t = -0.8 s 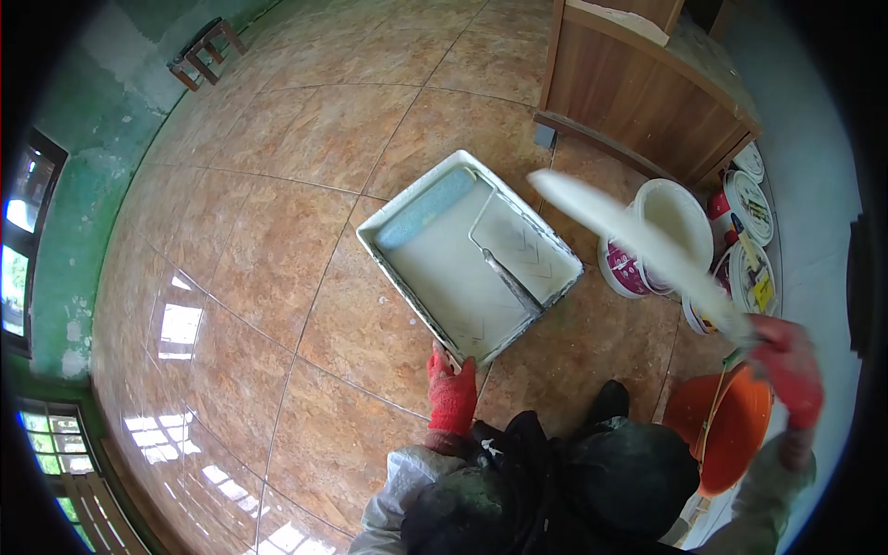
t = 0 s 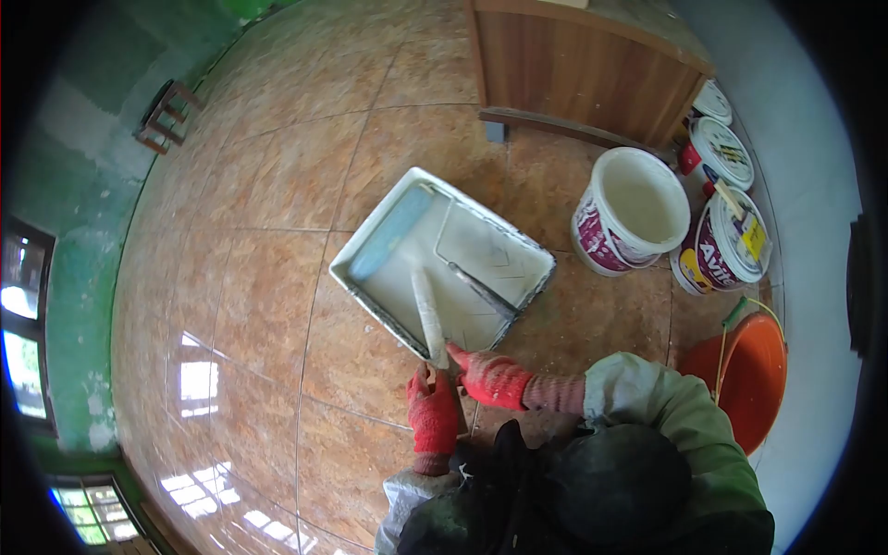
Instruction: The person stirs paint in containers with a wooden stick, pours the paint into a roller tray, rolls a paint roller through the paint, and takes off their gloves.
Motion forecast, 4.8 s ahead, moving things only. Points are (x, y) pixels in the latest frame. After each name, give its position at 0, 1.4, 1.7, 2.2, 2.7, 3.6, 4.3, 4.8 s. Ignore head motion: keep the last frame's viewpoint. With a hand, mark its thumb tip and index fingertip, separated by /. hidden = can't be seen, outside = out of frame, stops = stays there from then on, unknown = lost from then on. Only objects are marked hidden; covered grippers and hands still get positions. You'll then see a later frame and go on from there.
paint-coated wooden stirring stick: (431, 326) (512, 378) stops
left hand: (442, 374)/(424, 365) (664, 438)/(659, 446) (681, 448)/(677, 449) (671, 457)/(658, 457) (647, 464)/(646, 447) (648, 460)/(647, 430) (642, 448)/(653, 421) (640, 449)/(641, 446)
right hand: (456, 380)/(454, 349) (665, 461)/(665, 441) (670, 448)/(666, 440) (659, 458)/(657, 451) (637, 457)/(638, 449) (648, 443)/(643, 443) (624, 453)/(622, 446) (635, 448)/(631, 438)

